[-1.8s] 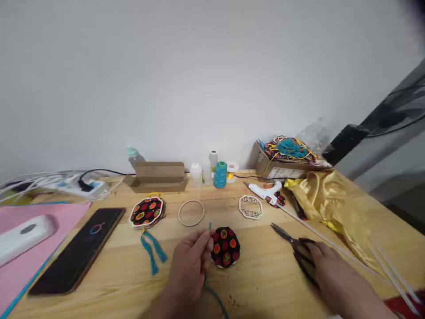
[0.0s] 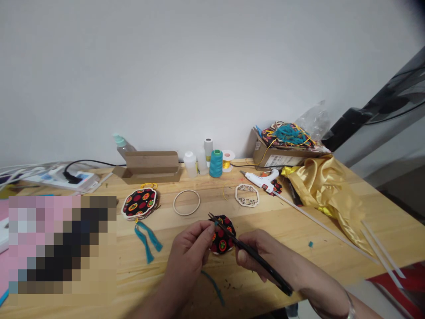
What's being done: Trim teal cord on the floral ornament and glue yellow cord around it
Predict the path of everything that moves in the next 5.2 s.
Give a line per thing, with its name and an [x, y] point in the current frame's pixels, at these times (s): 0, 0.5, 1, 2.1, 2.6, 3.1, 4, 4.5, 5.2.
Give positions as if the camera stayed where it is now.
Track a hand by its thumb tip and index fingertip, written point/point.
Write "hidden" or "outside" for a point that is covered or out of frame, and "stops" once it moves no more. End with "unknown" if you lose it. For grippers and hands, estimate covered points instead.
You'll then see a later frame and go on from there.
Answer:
black scissors: [248, 252] [247, 251] [246, 252] [296, 236] stops
teal cord bundle: [205, 271] [205, 272] [204, 271] [205, 265] [205, 269] [205, 269] [201, 256] [201, 256] [211, 240]
left hand: [217, 226]/[219, 234] [216, 226]/[218, 237] [213, 226]/[216, 229] [193, 213]/[213, 209] [200, 218]/[213, 209] [220, 229]/[226, 235] [205, 218]/[208, 222] [206, 218]/[208, 221] [212, 205]/[218, 208]
right hand: [233, 255]/[251, 267] [233, 258]/[252, 267] [232, 260]/[250, 268] [230, 238]/[224, 238] [209, 230]/[215, 238] [214, 225]/[221, 231] [217, 225]/[218, 227] [226, 209]/[226, 217] [222, 204]/[220, 210]

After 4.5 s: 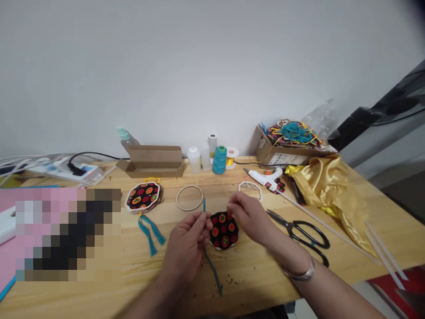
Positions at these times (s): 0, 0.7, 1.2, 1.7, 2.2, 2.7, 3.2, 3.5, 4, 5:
teal cord bundle: [205, 250] [216, 234] [216, 233] [216, 233] [219, 234] [230, 204] [246, 186] [226, 199] [219, 219] [209, 240]
left hand: [210, 213]/[212, 216] [217, 200]/[222, 203] [215, 201]/[219, 207] [216, 201]/[220, 204] [222, 205]/[226, 210] [226, 212]/[231, 217] [215, 206]/[216, 202] [223, 204]/[235, 219] [225, 209]/[230, 216] [218, 203]/[219, 209]
right hand: [230, 205]/[230, 213] [226, 200]/[225, 206] [220, 208]/[214, 210] [219, 211]/[216, 216] [221, 204]/[218, 200] [236, 190]/[235, 196] [258, 179]/[257, 183] [231, 205]/[232, 212] [226, 238]/[224, 247] [213, 305]/[206, 302]

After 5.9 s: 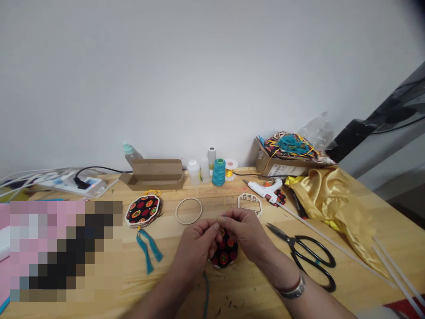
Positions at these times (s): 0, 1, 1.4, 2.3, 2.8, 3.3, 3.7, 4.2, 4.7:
black scissors: [302, 251] [295, 247] [297, 249] [251, 234] [252, 239] [250, 238] stops
left hand: [223, 222]/[221, 235] [217, 218]/[218, 224] [216, 218]/[217, 222] [212, 214]/[214, 219] [218, 218]/[217, 222] [224, 221]/[223, 229] [225, 221]/[223, 228] [225, 222]/[223, 227] [216, 217]/[216, 220]
right hand: [217, 219]/[219, 225] [303, 251]/[296, 242] [310, 260]/[300, 246] [242, 239]/[244, 248] [241, 242]/[248, 254] [241, 244]/[253, 259] [239, 243]/[255, 255] [238, 248]/[259, 251] [239, 254]/[250, 256]

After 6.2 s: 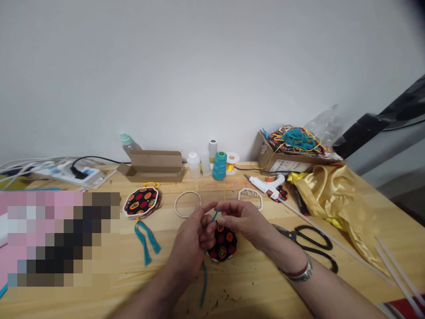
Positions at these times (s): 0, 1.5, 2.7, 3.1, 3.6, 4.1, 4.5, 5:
teal cord bundle: [204, 262] [205, 249] [206, 252] [207, 255] stops
left hand: [205, 202]/[218, 203] [210, 206]/[210, 208] [216, 212]/[219, 211] [219, 212]/[221, 213] [219, 212]/[222, 213] [220, 213]/[222, 217] [216, 212]/[218, 213] [222, 215]/[224, 212]
right hand: [217, 221]/[213, 215] [228, 217]/[227, 221] [223, 217]/[223, 223] [221, 219]/[219, 226] [221, 221]/[220, 225] [221, 222]/[219, 225] [224, 212]/[223, 218] [220, 214]/[216, 213]

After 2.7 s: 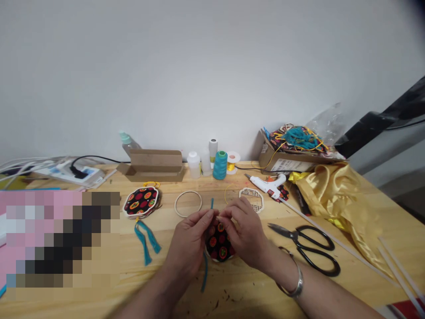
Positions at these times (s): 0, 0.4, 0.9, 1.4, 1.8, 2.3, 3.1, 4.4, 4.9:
teal cord bundle: [206, 253] [207, 255] [205, 256] [206, 257] [206, 255] [206, 256] [207, 258] [226, 217] [220, 226]
left hand: [216, 212]/[219, 211] [218, 212]/[221, 213] [218, 212]/[222, 212] [220, 212]/[221, 217] [216, 211]/[218, 213] [221, 214]/[224, 212] [221, 217]/[225, 222] [224, 217]/[237, 231] [223, 217]/[226, 226]
right hand: [222, 217]/[223, 223] [221, 219]/[219, 225] [221, 221]/[220, 225] [221, 222]/[219, 225] [224, 212]/[223, 218] [220, 213]/[215, 213] [221, 211]/[218, 221] [233, 208]/[231, 214] [224, 242]/[220, 252]

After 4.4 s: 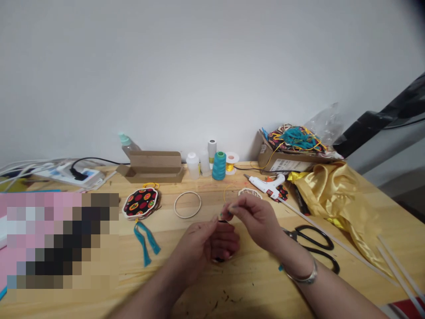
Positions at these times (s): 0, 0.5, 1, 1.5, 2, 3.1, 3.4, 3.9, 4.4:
teal cord bundle: [224, 217] [219, 227] [214, 231] [226, 223] [221, 224] [215, 249] [215, 257] [215, 266] [210, 264]
left hand: [222, 217]/[236, 232] [221, 218]/[225, 226] [216, 214]/[218, 222] [207, 209]/[193, 191] [221, 216]/[236, 231] [217, 216]/[220, 219] [219, 215]/[222, 221] [225, 221]/[222, 237] [222, 217]/[220, 230]
right hand: [231, 209]/[229, 214] [223, 242]/[219, 252] [221, 257]/[218, 266] [240, 216]/[242, 221] [228, 223]/[224, 230] [223, 293]/[226, 298] [222, 298]/[227, 303] [222, 218]/[213, 208] [224, 215]/[220, 218]

